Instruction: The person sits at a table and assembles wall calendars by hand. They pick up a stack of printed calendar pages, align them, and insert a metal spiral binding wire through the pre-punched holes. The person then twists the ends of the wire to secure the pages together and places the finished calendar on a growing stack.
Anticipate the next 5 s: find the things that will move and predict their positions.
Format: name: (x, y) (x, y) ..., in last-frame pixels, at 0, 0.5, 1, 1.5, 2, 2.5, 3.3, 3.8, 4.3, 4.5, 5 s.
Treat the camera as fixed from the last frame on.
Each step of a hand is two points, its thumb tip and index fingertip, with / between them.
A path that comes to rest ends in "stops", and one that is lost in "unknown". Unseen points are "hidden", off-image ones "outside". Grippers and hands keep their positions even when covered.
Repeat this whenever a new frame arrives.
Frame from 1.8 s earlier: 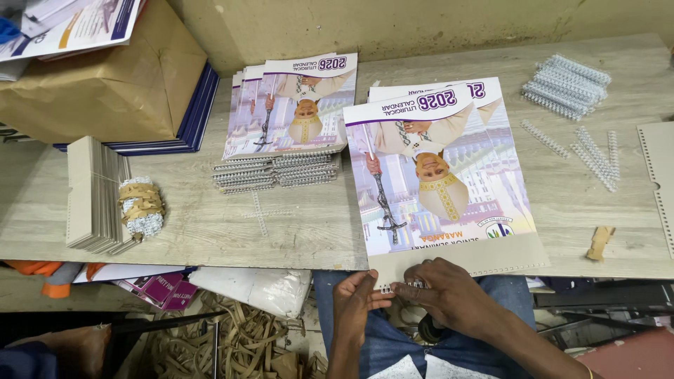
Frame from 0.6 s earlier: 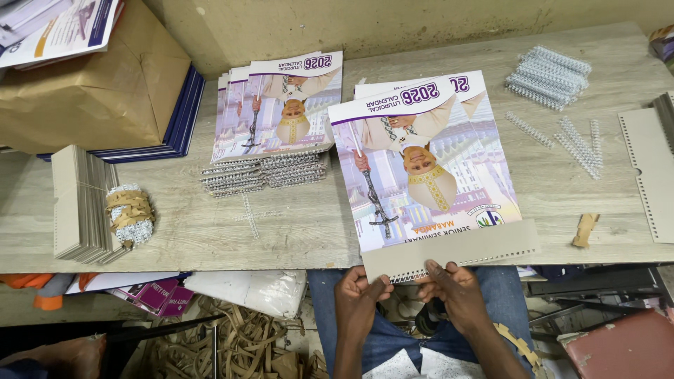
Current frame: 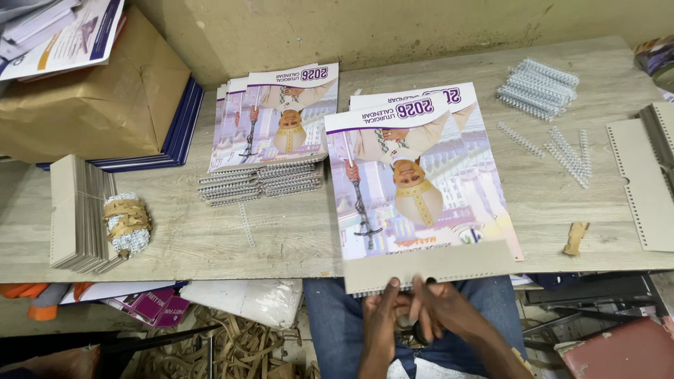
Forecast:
white spiral binding wire: (381, 292) (374, 292) (373, 289) (369, 290) stops
white spiral binding wire: (520, 140) (520, 140) (520, 140) (510, 133) (459, 275) (459, 277) (468, 280) stops
left hand: (393, 285)/(391, 297) (390, 282)/(407, 299) (391, 280)/(408, 300) (386, 281)/(405, 298) (421, 277)/(438, 290) (427, 282)/(435, 288) (433, 286)/(436, 294) (430, 284)/(433, 289) (428, 281)/(433, 290) (427, 280)/(431, 288) (419, 286)/(427, 297)
right hand: (424, 291)/(422, 320) (504, 141)/(516, 148) (558, 145)/(558, 152) (512, 155)/(516, 161) (464, 298)/(438, 274) (452, 299)/(439, 283) (484, 280)/(479, 284) (482, 280)/(475, 283) (481, 270)/(477, 285) (478, 277)/(474, 283) (471, 278)/(464, 288)

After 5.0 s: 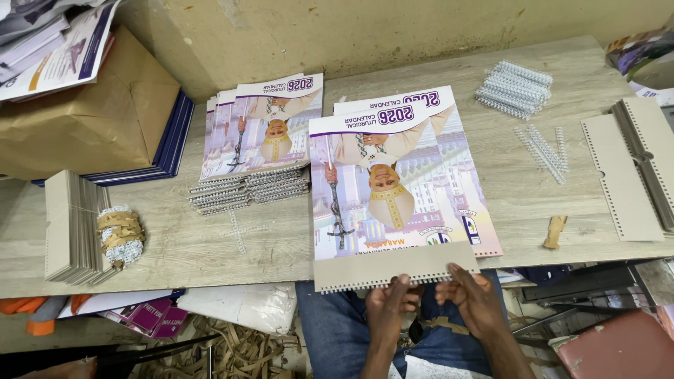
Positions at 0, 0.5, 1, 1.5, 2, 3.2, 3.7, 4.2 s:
2026 liturgical calendar: (388, 197) (311, 181) (258, 122) (251, 125) (258, 127) stops
2026 liturgical calendar: (444, 120) (444, 120) (444, 120) (444, 120) (444, 120) (411, 171) (413, 174) (418, 207)
white spiral binding wire: (352, 288) (266, 279) (217, 164) (216, 177) hidden hidden hidden hidden
white spiral binding wire: (437, 277) (370, 271) hidden hidden hidden hidden hidden hidden
left hand: (403, 284)/(412, 295) (269, 263)/(267, 298) (222, 162)/(211, 168) (222, 175)/(218, 182) (235, 182)/(225, 184) (434, 242)/(431, 247) (440, 280)/(421, 283) (354, 288)/(359, 286)
right hand: (454, 276)/(448, 285) (384, 256)/(375, 298) (301, 132)/(315, 125) (279, 126)/(304, 109) (343, 119)/(336, 102) (517, 236)/(510, 236) (468, 192)/(458, 193) (529, 212)/(522, 204)

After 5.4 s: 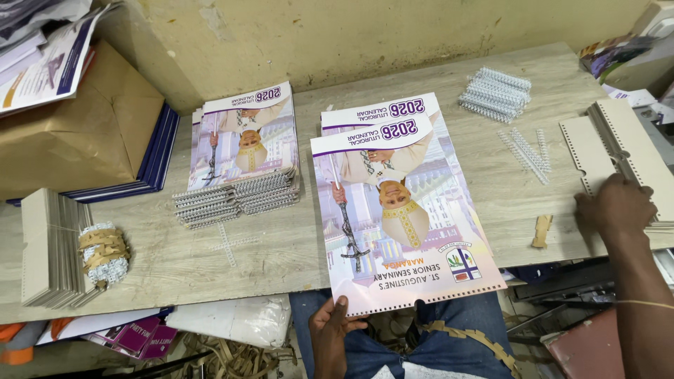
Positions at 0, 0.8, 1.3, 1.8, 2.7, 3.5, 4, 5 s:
punched grey cardboard strip: (590, 156) (596, 201) (585, 174) (576, 185) (417, 277) (419, 282) stops
left hand: (345, 305)/(351, 296) (350, 301)/(355, 291) (345, 300)/(352, 291) (344, 299)/(351, 292) (330, 303)/(351, 304) (342, 306)/(348, 303) stops
right hand: (575, 199)/(619, 188) (576, 244)/(625, 249) (573, 243)/(582, 200) (602, 263)/(584, 238) (482, 303)/(444, 261) (471, 238)/(459, 210) (509, 163)/(506, 170) (501, 165)/(490, 156)

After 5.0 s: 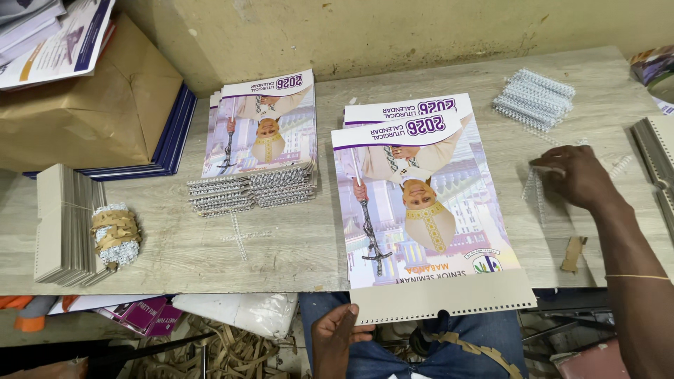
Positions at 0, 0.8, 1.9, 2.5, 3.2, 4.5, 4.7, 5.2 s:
2026 liturgical calendar: (423, 211) (425, 210) (427, 208) (421, 206) (420, 206) (416, 205) (411, 201) (410, 199)
punched grey cardboard strip: (442, 297) (447, 292) (453, 283) (439, 283) (431, 284) (421, 280) (418, 276) (419, 274)
white spiral binding wire: (548, 168) (391, 316) (406, 308) (395, 306) (387, 306) (375, 303) (373, 299) (373, 297)
white spiral binding wire: (540, 200) (540, 200) (540, 200) (540, 200) (508, 295) (473, 295) (470, 291) (469, 287)
left hand: (356, 312)/(358, 307) (358, 309)/(365, 308) (380, 318)/(370, 303) (403, 313)/(407, 321) (438, 301)/(450, 311) (447, 300)/(449, 304) stops
right hand: (537, 175)/(525, 164) (402, 330)/(380, 323) (432, 306)/(425, 323) (441, 338)/(441, 360) (508, 291)/(502, 305) (506, 290)/(503, 297) (502, 291)/(499, 291) (500, 299)/(499, 299)

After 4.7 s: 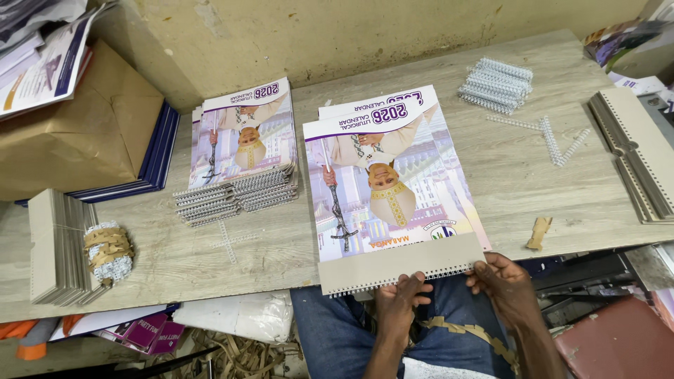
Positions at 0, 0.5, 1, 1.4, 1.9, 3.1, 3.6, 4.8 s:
2026 liturgical calendar: (388, 193) (386, 192) (386, 193) (386, 193) (389, 195) (386, 175) (392, 190) (232, 136)
punched grey cardboard strip: (401, 264) (402, 263) (401, 264) (401, 264) (401, 266) (411, 210) (411, 258) (221, 175)
white spiral binding wire: (359, 291) (358, 288) (359, 291) (360, 290) (359, 291) (365, 232) (372, 280) (193, 184)
white spiral binding wire: (447, 272) (447, 269) (445, 271) (444, 269) (444, 275) (457, 186) (451, 261) (242, 172)
left hand: (424, 280)/(427, 287) (423, 283)/(427, 287) (422, 280)/(429, 286) (423, 276)/(431, 287) (405, 282)/(420, 289) (421, 250)/(425, 248) (397, 303)/(409, 302) (191, 186)/(198, 198)
right hand: (476, 269)/(475, 269) (476, 277)/(475, 277) (465, 268)/(466, 277) (456, 270)/(446, 287) (443, 280)/(440, 305) (432, 183)/(434, 189) (457, 347)/(478, 359) (251, 156)/(267, 171)

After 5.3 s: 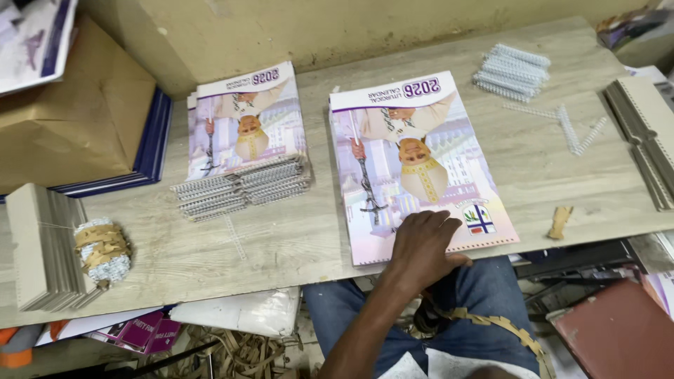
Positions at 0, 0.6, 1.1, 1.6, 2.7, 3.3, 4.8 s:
2026 liturgical calendar: (416, 166) (423, 168) (422, 170) (422, 169) (420, 172) (422, 171) (465, 122)
left hand: (461, 262)/(454, 229) (462, 232)/(457, 238) (463, 247)/(456, 238) (463, 245)/(457, 237) (427, 234)/(457, 220) (453, 236)/(452, 219) (365, 217)/(366, 215)

